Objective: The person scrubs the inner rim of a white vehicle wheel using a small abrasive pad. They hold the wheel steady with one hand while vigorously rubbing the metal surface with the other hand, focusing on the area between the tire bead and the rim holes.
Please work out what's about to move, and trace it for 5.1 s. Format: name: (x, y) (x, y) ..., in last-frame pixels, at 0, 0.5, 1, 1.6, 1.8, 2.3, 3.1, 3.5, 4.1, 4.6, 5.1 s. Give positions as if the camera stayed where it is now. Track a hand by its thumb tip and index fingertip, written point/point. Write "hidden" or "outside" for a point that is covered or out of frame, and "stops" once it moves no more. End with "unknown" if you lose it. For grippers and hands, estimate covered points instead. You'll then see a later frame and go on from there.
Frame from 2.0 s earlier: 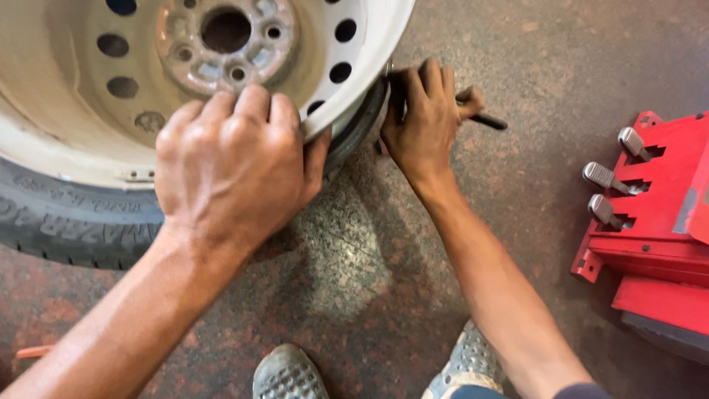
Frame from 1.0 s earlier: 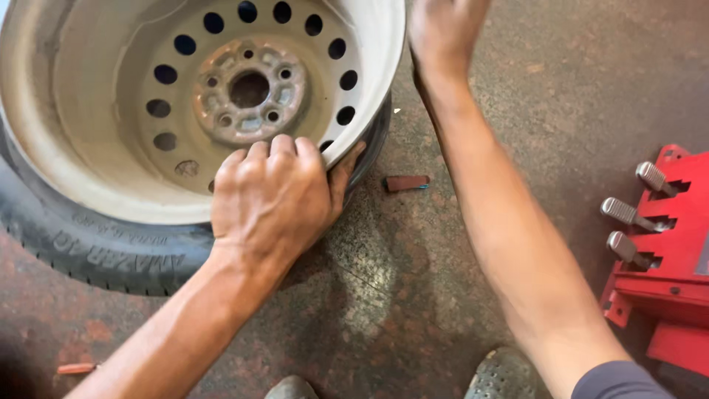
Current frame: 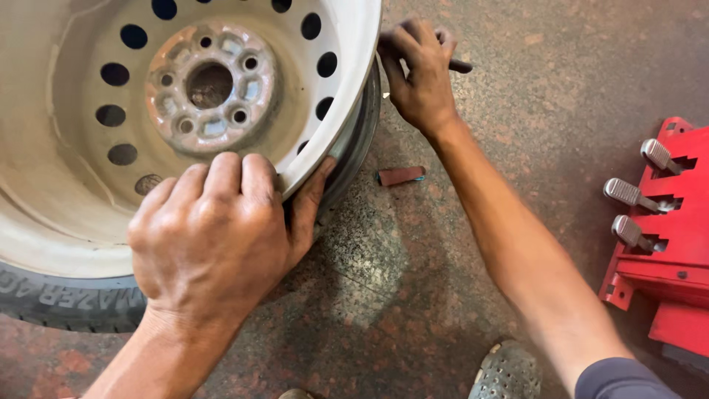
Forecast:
white steel wheel rim: (188, 100) (177, 105) (178, 109) (179, 114) (173, 113) (171, 121) (181, 134) (150, 109) (120, 101) (140, 107) (151, 101)
black-handled knife: (438, 60) (442, 106) (446, 78) (439, 115) (449, 133) (448, 97) (442, 146) (448, 27) (441, 71) (437, 96) (431, 90)
left hand: (318, 178)/(249, 196) (316, 170)/(246, 192) (320, 167)/(252, 190) (319, 167)/(249, 190) (317, 164)/(248, 186) (321, 173)/(255, 184) (324, 172)/(262, 177) (253, 187)/(190, 176) (276, 179)/(217, 194) (272, 181)/(212, 183) (273, 184)/(214, 191)
right hand: (384, 63)/(379, 58) (387, 84)/(389, 83) (386, 75)/(384, 73) (387, 94)/(389, 98) (389, 110)/(390, 113) (391, 89)/(390, 87) (382, 128)/(384, 131) (405, 19)/(406, 28) unknown

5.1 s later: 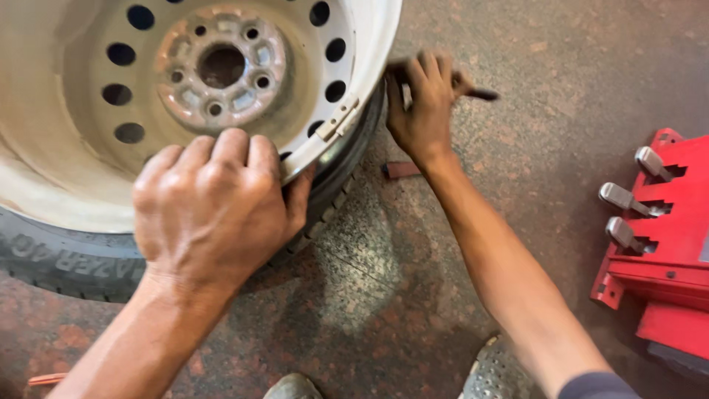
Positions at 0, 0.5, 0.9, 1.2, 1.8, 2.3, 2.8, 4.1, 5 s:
white steel wheel rim: (199, 78) (196, 75) (206, 82) (205, 85) (188, 80) (188, 65) (195, 63) (197, 82) (197, 75)
black-handled knife: (452, 88) (430, 130) (462, 71) (455, 122) (436, 154) (428, 125) (422, 101) (443, 112) (433, 87)
left hand: (305, 165)/(248, 169) (301, 164)/(243, 172) (311, 173)/(252, 176) (312, 170)/(254, 174) (265, 187)/(215, 177) (272, 184)/(216, 177) (282, 162)/(222, 169) (288, 164)/(224, 169) (283, 167)/(218, 178)
right hand: (386, 88)/(386, 86) (379, 108)/(378, 103) (392, 77)/(392, 75) (391, 104)/(387, 100) (380, 136)/(377, 130) outside (378, 89)/(374, 81) (373, 105)/(371, 99) (375, 85)/(371, 83)

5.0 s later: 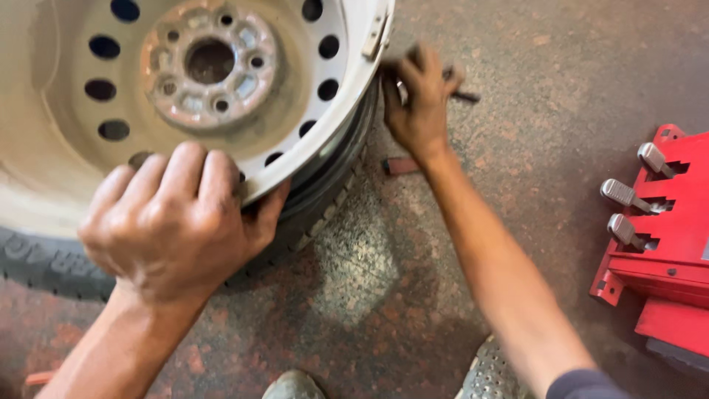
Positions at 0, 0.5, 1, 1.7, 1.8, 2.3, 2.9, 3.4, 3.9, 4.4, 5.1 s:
white steel wheel rim: (191, 75) (175, 75) (160, 70) (184, 70) (193, 72) (185, 67) (181, 74) (190, 72) (164, 73) (177, 49) (176, 64)
black-handled knife: (441, 85) (497, 14) (458, 73) (429, 117) (449, 89) (444, 110) (429, 111) (448, 69) (433, 127) outside (452, 78)
left hand: (283, 174)/(214, 185) (208, 188)/(130, 174) (288, 160)/(218, 167) (292, 155)/(220, 159) (293, 161)/(220, 162) (289, 164)/(221, 169) (294, 163)/(216, 175) (295, 168)/(223, 175) (282, 165)/(227, 148) (232, 190)/(172, 164) (345, 144)/(280, 141)
right hand: (380, 82)/(376, 80) outside unknown

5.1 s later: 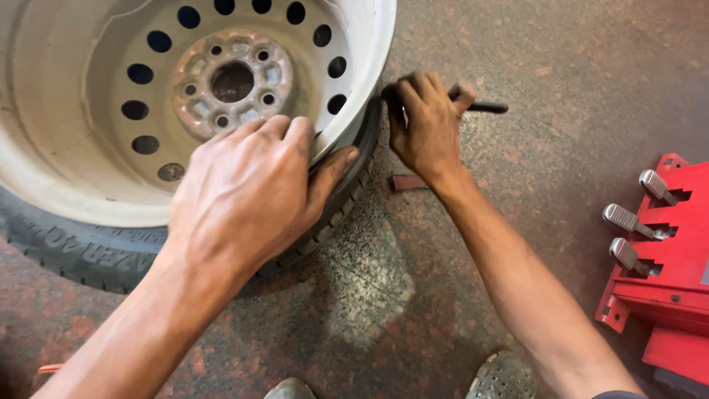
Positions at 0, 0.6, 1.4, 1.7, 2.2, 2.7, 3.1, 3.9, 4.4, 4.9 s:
white steel wheel rim: (205, 84) (215, 82) (226, 84) (225, 88) (223, 98) (224, 96) (224, 105) (220, 99) (211, 102) (207, 86)
black-handled knife: (452, 104) (437, 131) (448, 73) (456, 109) (445, 146) (426, 174) (429, 155) (442, 169) (455, 87) (453, 62)
left hand: (351, 159)/(291, 156) (351, 169)/(288, 151) (355, 165)/(283, 153) (360, 173)/(288, 147) (363, 167)/(296, 140) (361, 163)/(293, 140) (352, 170)/(290, 151) (258, 222)/(205, 196) (210, 214)/(157, 200) (288, 195)/(227, 189)
right hand: (390, 99)/(389, 93) (386, 117)/(383, 112) (395, 67)/(401, 62) (400, 108)/(406, 104) (393, 129)/(400, 131) (384, 141)/(391, 138) (381, 136)/(389, 142) (392, 141)/(399, 132) (419, 91)/(410, 103) unknown

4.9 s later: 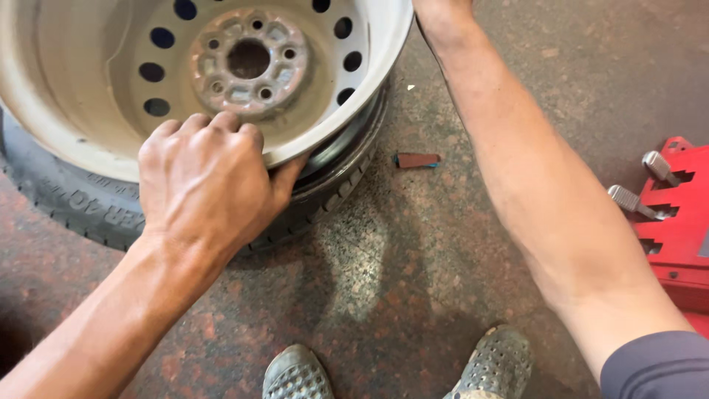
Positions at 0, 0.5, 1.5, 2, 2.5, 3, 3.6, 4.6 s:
white steel wheel rim: (219, 61) (227, 57) (237, 59) (229, 47) (230, 52) (242, 61) (231, 65) (242, 75)
black-handled knife: (454, 42) (454, 21) (446, 84) (447, 66) (443, 88) (426, 212) stops
red-brown and blue abrasive pad: (418, 161) (418, 161) (418, 161) (418, 161) (418, 161) (414, 154) (410, 144) (471, 170)
left hand: (293, 168)/(236, 162) (310, 139)/(278, 134) (313, 151)/(287, 145) (303, 154)/(281, 142) (311, 145)/(283, 140) (314, 136)/(270, 122) (351, 135)/(309, 99) (445, 197)/(431, 140)

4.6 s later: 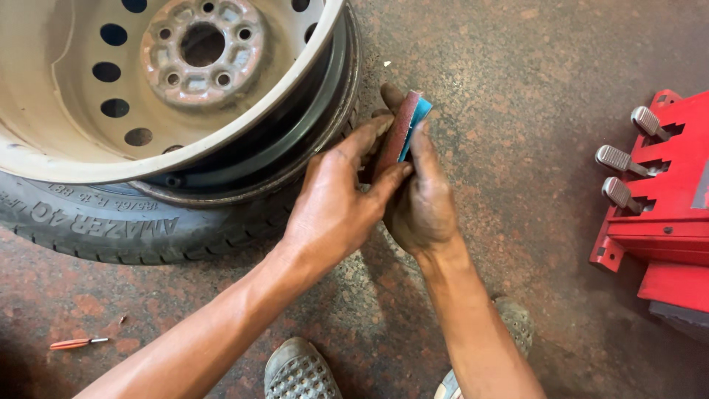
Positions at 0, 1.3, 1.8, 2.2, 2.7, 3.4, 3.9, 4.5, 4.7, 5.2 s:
white steel wheel rim: (177, 64) (191, 54) (214, 50) (208, 54) (211, 40) (212, 37) (213, 36) (215, 41) (209, 46) (206, 50)
red-brown and blue abrasive pad: (403, 133) (365, 117) (375, 107) (379, 77) (374, 114) (378, 69) (374, 90) (379, 47) (377, 84) hidden
left hand: (404, 170)/(386, 114) (347, 47)/(319, 6) (356, 60)/(337, 39) (349, 75)/(326, 42) (349, 75)/(330, 36) (352, 81)/(332, 42) (343, 92)/(326, 46) (349, 86)/(331, 46) (349, 88)/(330, 45) (353, 78)/(334, 48)
right hand: (423, 129)/(388, 97) (367, 101)/(360, 98) (366, 102)/(366, 109) (362, 66)/(364, 73) (364, 84)/(370, 95) (360, 56)/(367, 55) (359, 71)/(365, 76) (359, 47)/(361, 43) (362, 69)/(370, 71) (368, 41)/(371, 30)

